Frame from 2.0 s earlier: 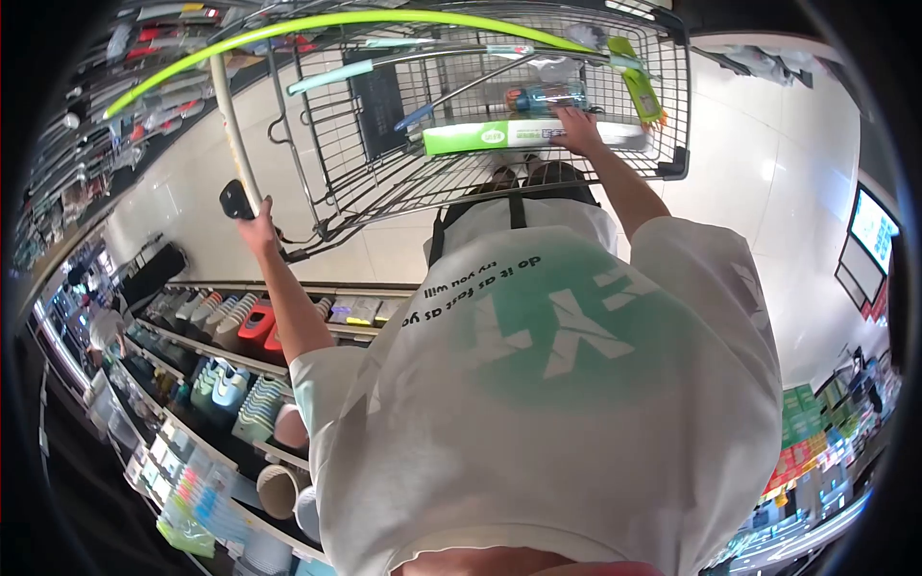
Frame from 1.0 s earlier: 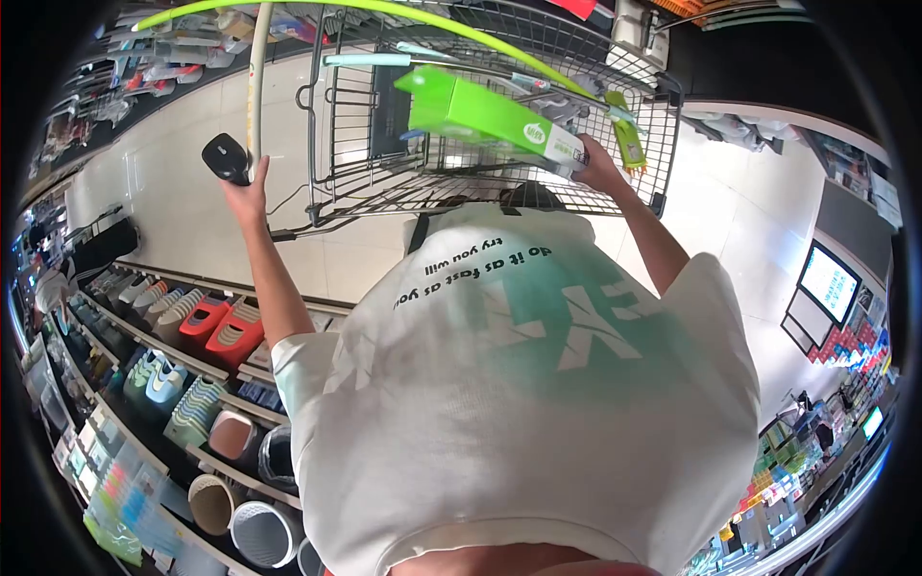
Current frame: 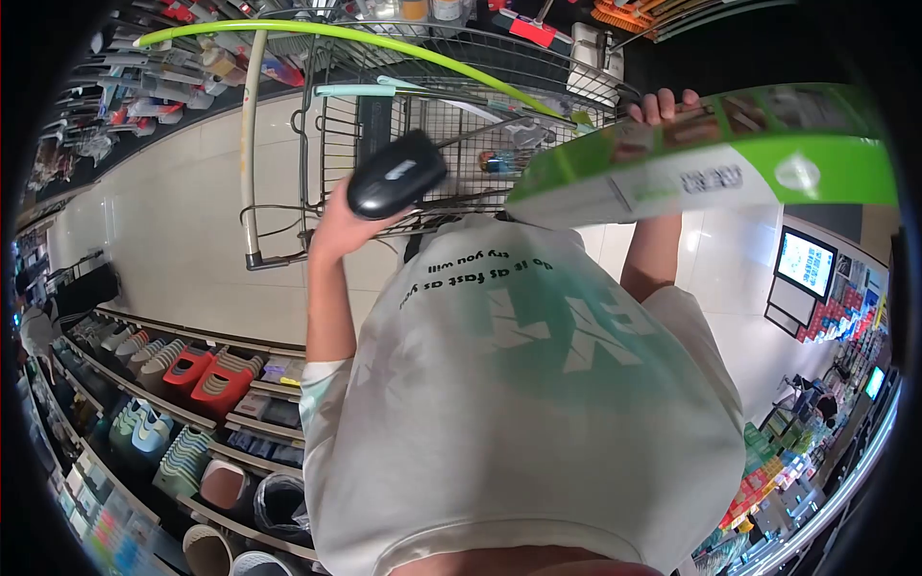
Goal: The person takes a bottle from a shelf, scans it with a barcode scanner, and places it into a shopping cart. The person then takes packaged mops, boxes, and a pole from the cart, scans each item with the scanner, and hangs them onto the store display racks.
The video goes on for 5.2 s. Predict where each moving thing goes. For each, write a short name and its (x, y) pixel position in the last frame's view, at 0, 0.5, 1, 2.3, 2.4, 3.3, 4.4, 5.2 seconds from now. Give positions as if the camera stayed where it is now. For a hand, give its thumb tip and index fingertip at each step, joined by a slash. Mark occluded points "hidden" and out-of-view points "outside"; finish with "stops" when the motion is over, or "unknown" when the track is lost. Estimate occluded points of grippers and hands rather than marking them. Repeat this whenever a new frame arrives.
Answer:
green and white mop box: (706, 156) (713, 191) (761, 176) hidden hidden hidden hidden hidden
black barcode scanner: (395, 176) (482, 210) (356, 152) (219, 178) (219, 178) (219, 169) (217, 163) (214, 173)
wire shopping cart: (447, 137) (447, 137) (447, 137) (465, 133) (464, 131) (459, 120) (458, 116) (458, 140)
left hand: (406, 212)/(393, 171) (467, 240)/(471, 214) (357, 192)/(344, 151) (253, 185)/(225, 190) (254, 185)/(225, 190) (252, 177)/(223, 182) (249, 167)/(222, 168) (248, 179)/(222, 180)
right hand: (710, 124)/(691, 100) (732, 141)/(726, 135) (772, 144)/(759, 122) unknown

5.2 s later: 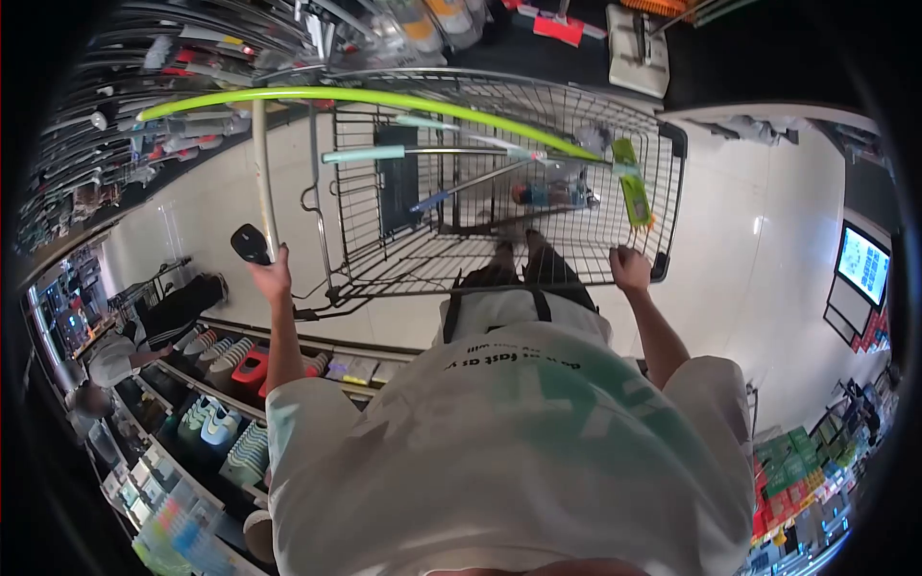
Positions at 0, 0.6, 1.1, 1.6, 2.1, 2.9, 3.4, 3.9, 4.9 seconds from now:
black barcode scanner: (251, 243) (257, 255) (258, 262) (257, 261) (254, 258) (218, 233) (203, 225) (193, 227) (164, 220)
wire shopping cart: (483, 187) (484, 175) (486, 197) (465, 213) (457, 203) (400, 173) (363, 158) (334, 153) (270, 178)
left hand: (283, 245)/(259, 246) (286, 251)/(263, 254) (290, 258)/(263, 265) (289, 259)/(263, 270) (285, 255)/(260, 264) (246, 230)/(227, 241) (227, 223)/(211, 234) (215, 224)/(201, 234) (180, 218)/(170, 227)
right hand: (614, 248)/(617, 258) (616, 226)/(624, 237) (617, 228)/(621, 235) (591, 241)/(599, 246) (583, 237)/(585, 237) (529, 208)/(538, 213) (494, 193)/(507, 199) (465, 183)/(477, 187) (365, 206)/(376, 208)

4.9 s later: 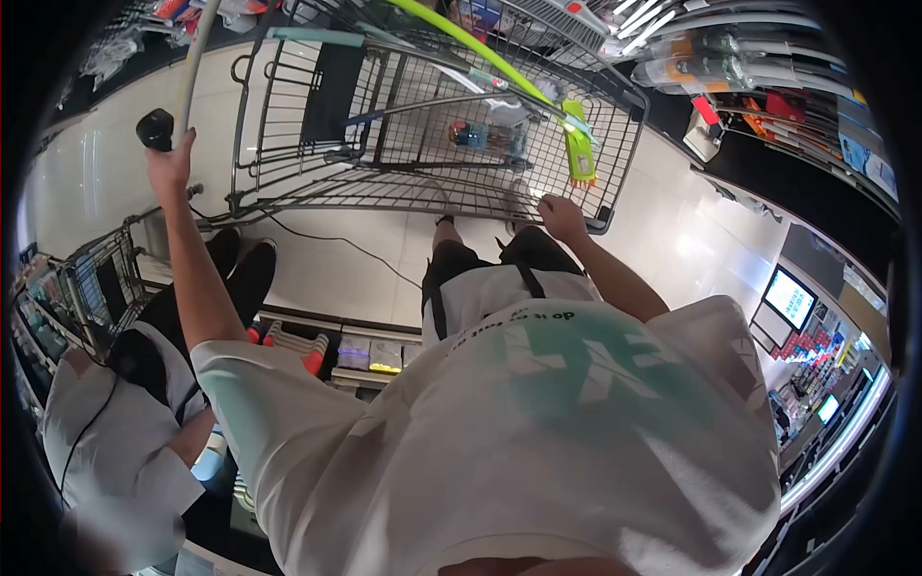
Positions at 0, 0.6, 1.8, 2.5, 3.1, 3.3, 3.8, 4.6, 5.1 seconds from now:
black barcode scanner: (156, 130) (159, 164) (251, 187) (232, 153) (230, 158) (235, 158) (230, 159) stops
wire shopping cart: (432, 118) (454, 142) (574, 210) (564, 160) (548, 136) (555, 135) (555, 149) (514, 142) (518, 143)
left hand: (192, 131)/(161, 146) (196, 164)/(166, 175) (294, 192)/(255, 196) (269, 161)/(242, 157) (266, 161)/(246, 168) (276, 158)/(252, 168) (268, 163)/(245, 169) (266, 175)/(242, 177) (269, 171)/(240, 173)
right hand: (540, 205)/(545, 209) (551, 225)/(554, 225) (610, 260)/(609, 260) (613, 234)/(612, 237) (612, 209)/(613, 214) (615, 203)/(616, 208) (618, 214)/(616, 218) (603, 229)/(603, 230) (600, 236)/(601, 237)

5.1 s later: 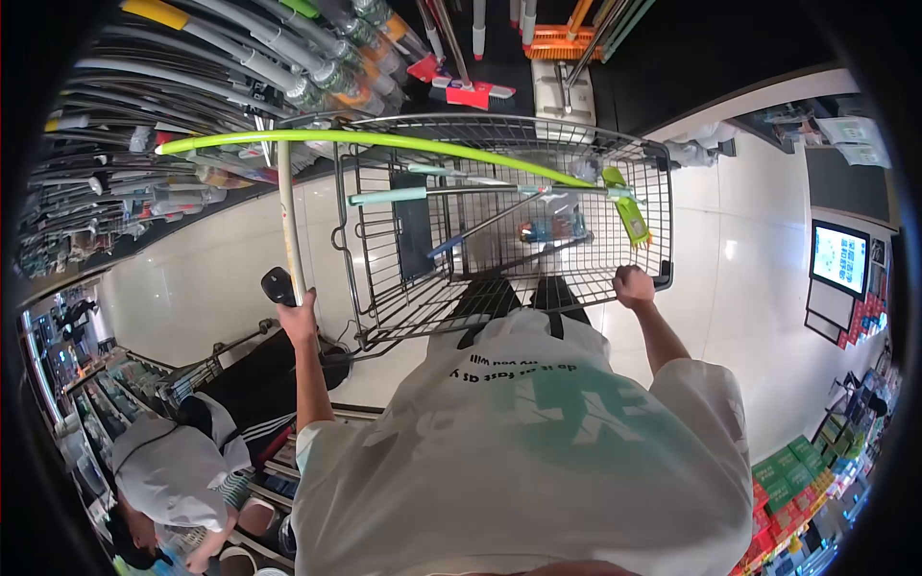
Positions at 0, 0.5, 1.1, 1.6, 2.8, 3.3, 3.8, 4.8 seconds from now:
metal pole with teal grip and hook: (487, 189) (487, 189) (502, 173) (515, 210) (685, 321) (679, 342) (840, 375) (796, 320)
black barcode scanner: (278, 287) (277, 291) (272, 295) (272, 296) (588, 327) (567, 324) (257, 297) (294, 277)
wire shopping cart: (497, 228) (526, 234) (501, 238) (500, 246) (498, 378) (498, 378) (498, 378) (503, 313)
left hand: (312, 291)/(290, 293) (311, 292)/(286, 294) (305, 290)/(277, 292) (302, 289)/(284, 295) (595, 368)/(595, 346) (580, 363)/(581, 347) (286, 310)/(281, 308) (310, 289)/(298, 285)
right hand: (617, 280)/(620, 281) (614, 283)/(613, 281) (567, 176)/(561, 179) (573, 205)/(576, 203) (716, 326)/(707, 312) (713, 347)/(700, 328) (874, 301)/(864, 292) (868, 295)/(879, 291)

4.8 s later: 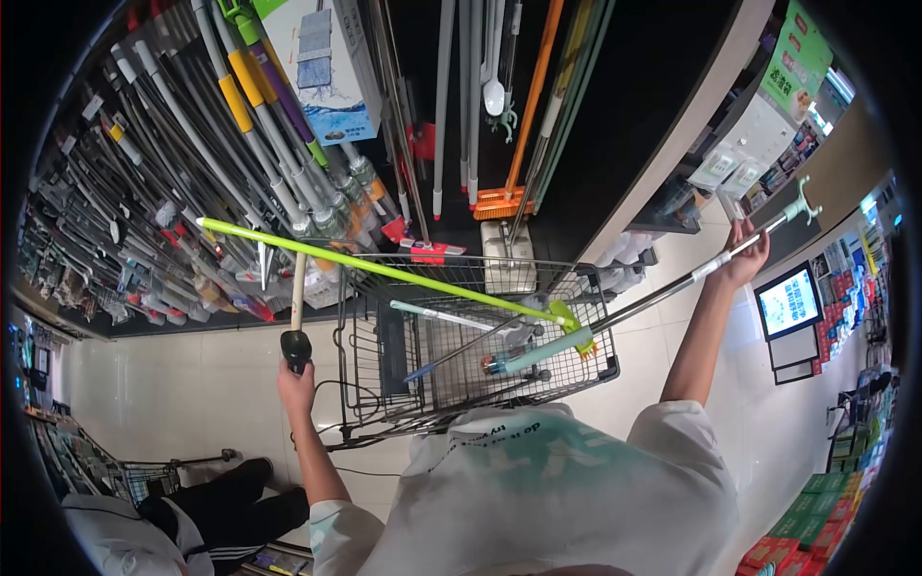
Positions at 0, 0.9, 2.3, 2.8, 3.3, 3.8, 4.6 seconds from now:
metal pole with teal grip and hook: (684, 282) (736, 159) (686, 91) (672, 59) (671, 56) (669, 56) (664, 51)
black barcode scanner: (295, 350) (294, 352) (195, 369) (243, 371) (265, 368) (274, 361) (274, 361)
left hand: (308, 362)/(297, 360) (306, 365)/(299, 364) (214, 379)/(192, 377) (268, 377)/(243, 382) (286, 372)/(266, 378) (301, 367)/(276, 369) (300, 369)/(277, 368)
right hand: (753, 240)/(763, 232) (767, 140)/(782, 96) (694, 165)/(698, 179) (680, 120)/(684, 134) (679, 117)/(683, 133) (678, 118)/(682, 134) (666, 112)/(671, 127)

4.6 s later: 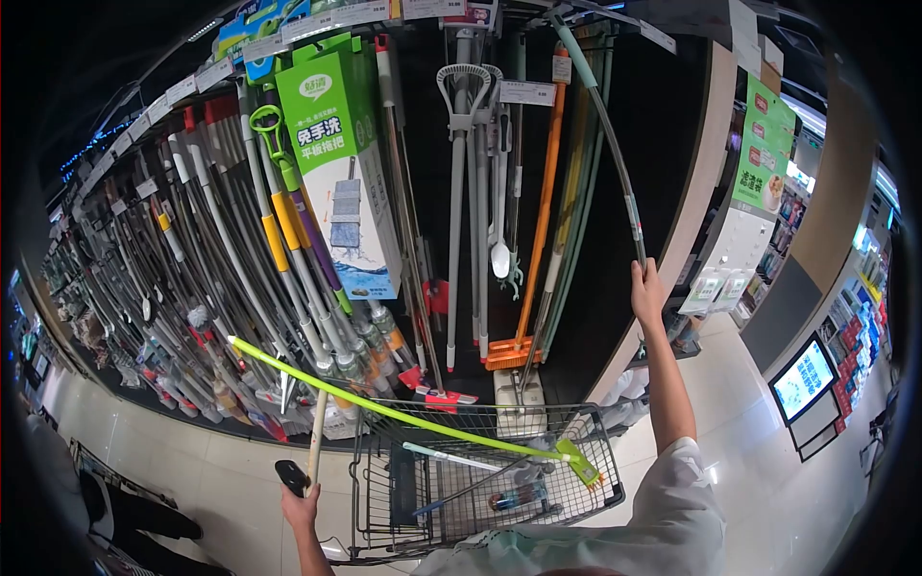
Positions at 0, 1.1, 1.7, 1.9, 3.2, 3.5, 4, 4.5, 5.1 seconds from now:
metal pole with teal grip and hook: (631, 202) (539, 190) (514, 203) (514, 203) hidden hidden hidden hidden hidden
black barcode scanner: (292, 477) (292, 477) (291, 476) (293, 476) (288, 505) (286, 522) (285, 522) (277, 509) (266, 495)
wire shopping cart: (475, 478) (472, 479) (469, 469) (478, 463) (481, 479) (468, 488) (461, 483) (444, 476) (421, 468)
left hand: (317, 488)/(295, 483) (318, 488)/(295, 484) (317, 485)/(294, 483) (319, 487)/(293, 480) (319, 513)/(291, 514) (319, 528)/(290, 534) (319, 528)/(290, 534) (309, 516)/(282, 522) (293, 500)/(269, 504)
right hand: (636, 262)/(642, 273) (535, 229)/(539, 238) (530, 311)/(533, 308) (566, 448)/(565, 447) (576, 478)/(581, 482) (576, 473)/(582, 473) (573, 473)/(580, 477) (557, 480)/(564, 484) (524, 468)/(532, 473)

